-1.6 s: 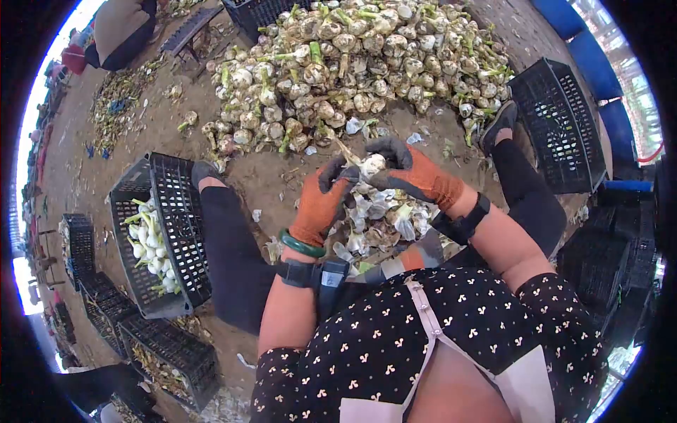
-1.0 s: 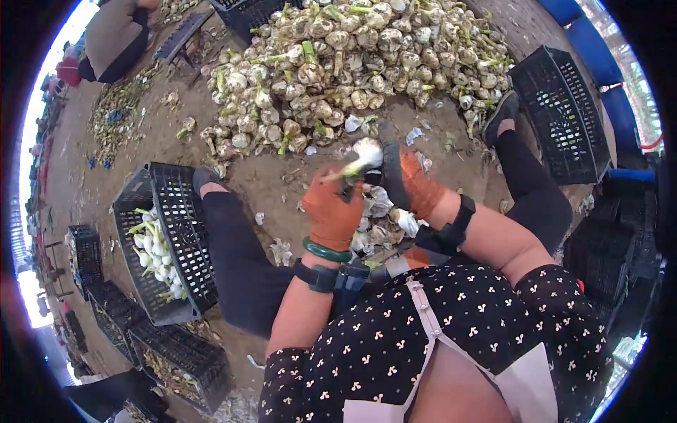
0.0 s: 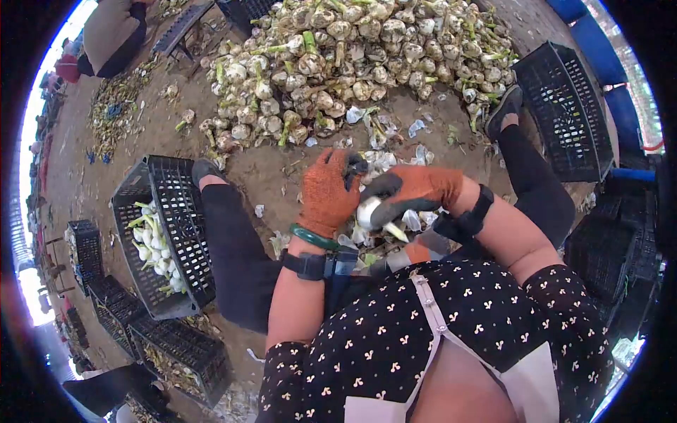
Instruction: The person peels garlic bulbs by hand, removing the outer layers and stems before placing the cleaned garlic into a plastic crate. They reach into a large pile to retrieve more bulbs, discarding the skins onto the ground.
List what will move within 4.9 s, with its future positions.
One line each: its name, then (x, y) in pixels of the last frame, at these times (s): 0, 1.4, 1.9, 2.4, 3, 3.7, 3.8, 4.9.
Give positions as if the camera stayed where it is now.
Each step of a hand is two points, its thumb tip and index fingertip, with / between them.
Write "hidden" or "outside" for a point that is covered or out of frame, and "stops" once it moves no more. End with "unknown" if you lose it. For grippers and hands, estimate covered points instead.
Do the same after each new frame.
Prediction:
garlic bulb with short stem: (371, 214) (377, 195) (381, 178) (380, 187) (379, 170) (361, 166) (358, 169) hidden
left hand: (359, 170)/(346, 149) (347, 193)/(358, 176) (335, 195)/(332, 169) (355, 204)/(364, 177) (353, 192)/(353, 169) (367, 190)/(362, 181) (365, 192)/(360, 182) (289, 170)/(295, 164)
right hand: (378, 211)/(367, 202) (380, 205)/(370, 182) (390, 188)/(375, 168) (382, 197)/(373, 178) (382, 169)/(370, 161) (369, 167)/(360, 152) (369, 163)/(360, 153) (333, 123)/(329, 100)

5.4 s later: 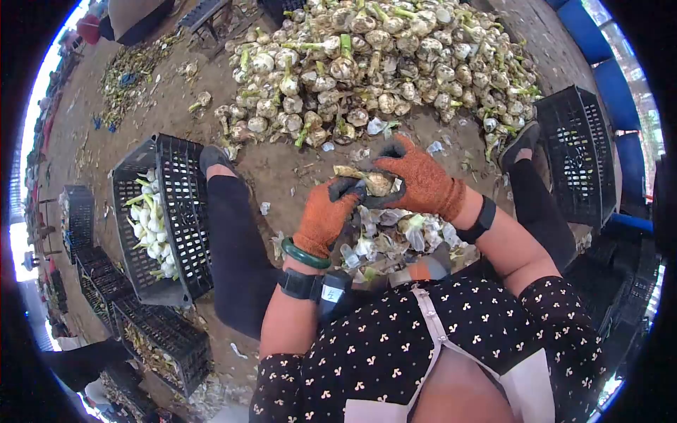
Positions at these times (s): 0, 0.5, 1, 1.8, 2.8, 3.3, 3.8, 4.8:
garlic bulb with short stem: (378, 184) (387, 179) (382, 183) (378, 173) (389, 187) (383, 177) (339, 205) hidden
small peeling knife: (359, 185) (362, 186) (342, 182) hidden hidden hidden hidden (344, 208)
left hand: (358, 194)/(357, 185) (364, 191)/(362, 183) (359, 186)/(359, 184) (362, 189)/(358, 176) (373, 204)/(367, 181) (391, 201)/(379, 184) (340, 241)/(341, 217) (351, 211)/(352, 203)
right hand: (383, 201)/(374, 167) (387, 202)/(380, 159) (378, 211)/(384, 165) (392, 158)/(365, 164) (395, 173)/(387, 167) (403, 164)/(397, 151) (381, 197)/(380, 188) (363, 136)/(371, 126)

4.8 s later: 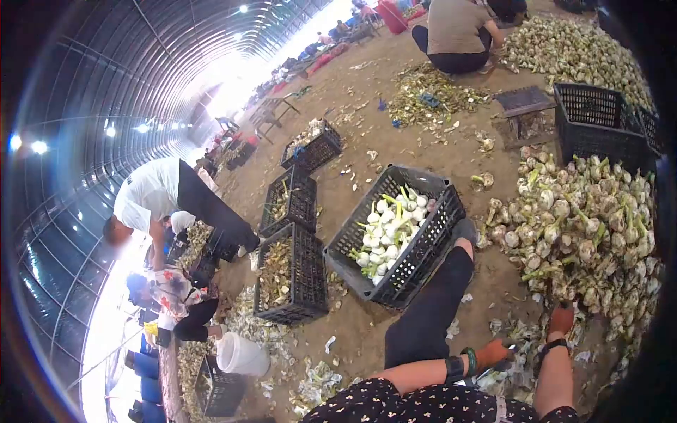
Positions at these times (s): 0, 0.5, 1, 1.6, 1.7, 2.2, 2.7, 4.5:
large garlic bulb with green stem: hidden (594, 328) (608, 356) (585, 350) (582, 348) (574, 356) (574, 354) (581, 353)
small peeling knife: (511, 347) (523, 349) (563, 339) (576, 351) (574, 351) (569, 352) (566, 348) hidden
left hand: (512, 353)/(517, 349) (522, 356)/(521, 358) (557, 346)/(559, 344) (572, 353)/(575, 352) (569, 353)/(572, 353) (566, 352)/(566, 354) (563, 352)/(564, 354) (551, 356)/(559, 337)
right hand: (559, 307)/(569, 304) (608, 326)/(600, 314) (592, 372)/(613, 340) (576, 369)/(589, 344) (576, 366)/(585, 343) (566, 365)/(585, 339) (567, 369)/(580, 343) (585, 357)/(581, 345)

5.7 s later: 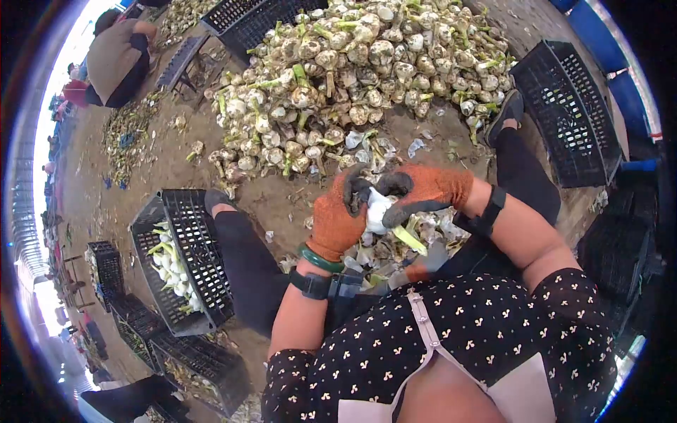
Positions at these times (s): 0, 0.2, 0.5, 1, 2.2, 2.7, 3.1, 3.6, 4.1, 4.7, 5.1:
large garlic bulb with green stem: (379, 211) (376, 186) (370, 187) (353, 192) (572, 81) hidden hidden hidden hidden hidden hidden
garlic bulb with long pale stem: hidden hidden hidden hidden hidden hidden hidden (355, 173) (339, 190) (347, 200) (352, 188)
left hand: (357, 200)/(345, 169) (359, 192)/(342, 170) (383, 207)/(380, 196) (367, 217)/(367, 186) (393, 231)/(394, 232) (362, 246)/(357, 232) (367, 246)/(368, 234) (335, 199)/(339, 190) (328, 197)/(336, 196) (330, 198)/(333, 200) (338, 207)/(329, 198)
right hand: (388, 210)/(377, 196) (383, 198)/(376, 182) (381, 171)/(382, 154) (399, 190)/(385, 150) (571, 86)/(559, 74) (364, 173)/(371, 164) (380, 177)/(376, 163) (359, 193)/(343, 156) (351, 196)/(330, 182) (349, 222)/(344, 183) (354, 171)/(341, 188)

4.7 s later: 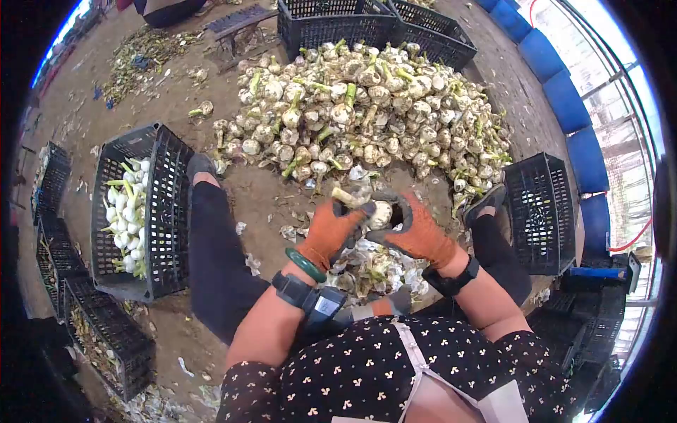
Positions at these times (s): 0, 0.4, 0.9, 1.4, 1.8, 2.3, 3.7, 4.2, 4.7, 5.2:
garlic bulb with long pale stem: (378, 214) (387, 204) (382, 224) (386, 204) (383, 246) (387, 208) (381, 215) (345, 199) (359, 207) (358, 194)
left hand: (359, 207)/(357, 210) (370, 216)/(360, 206) (322, 185)/(323, 178) (366, 217)/(361, 198) (361, 220)/(361, 199) (372, 217)/(366, 199) (366, 233)/(362, 212) (360, 222)/(345, 204) (357, 230)/(342, 209) (357, 214)/(343, 196)
right hand: (378, 231)/(384, 197) (396, 191)/(377, 201) (378, 195)/(371, 212) (385, 209)/(385, 197) (388, 252)/(378, 235) (395, 212)/(381, 204) (386, 225)/(383, 207) (395, 197)/(389, 192) (381, 223)/(385, 206) (387, 208)/(389, 193)

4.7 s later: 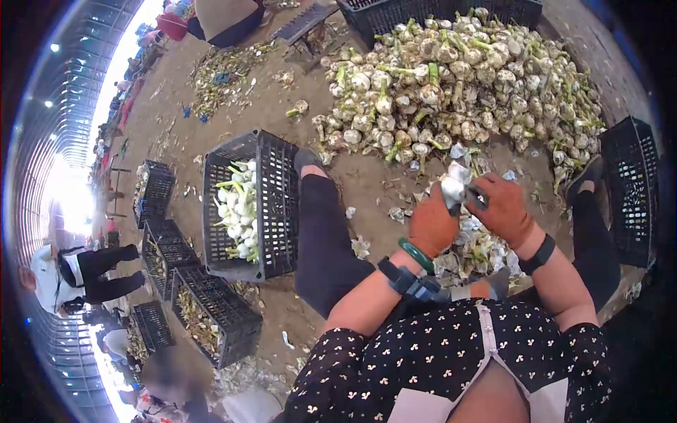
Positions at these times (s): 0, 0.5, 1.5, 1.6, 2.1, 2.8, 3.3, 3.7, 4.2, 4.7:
garlic bulb with long pale stem: (453, 188) (451, 176) (454, 183) (451, 180) (455, 182) (466, 190) (462, 183) (399, 146) (451, 168) (449, 168)
left hand: (453, 211)/(438, 191) (451, 196)/(438, 179) (455, 204)/(447, 175) (454, 203)/(447, 178) (457, 205)/(445, 174) (452, 205)/(450, 178) (458, 197)/(454, 171) (421, 164)/(412, 148) (451, 193)/(441, 169) (449, 192)/(425, 167)
right hand: (474, 204)/(476, 186) (477, 189)/(479, 174) (478, 190)/(485, 173) (478, 191)/(484, 174) (484, 187)/(486, 165) (482, 190)/(479, 169) (482, 181)/(477, 164) (483, 178)/(485, 149) (460, 195)/(467, 153) (469, 188)/(475, 166)

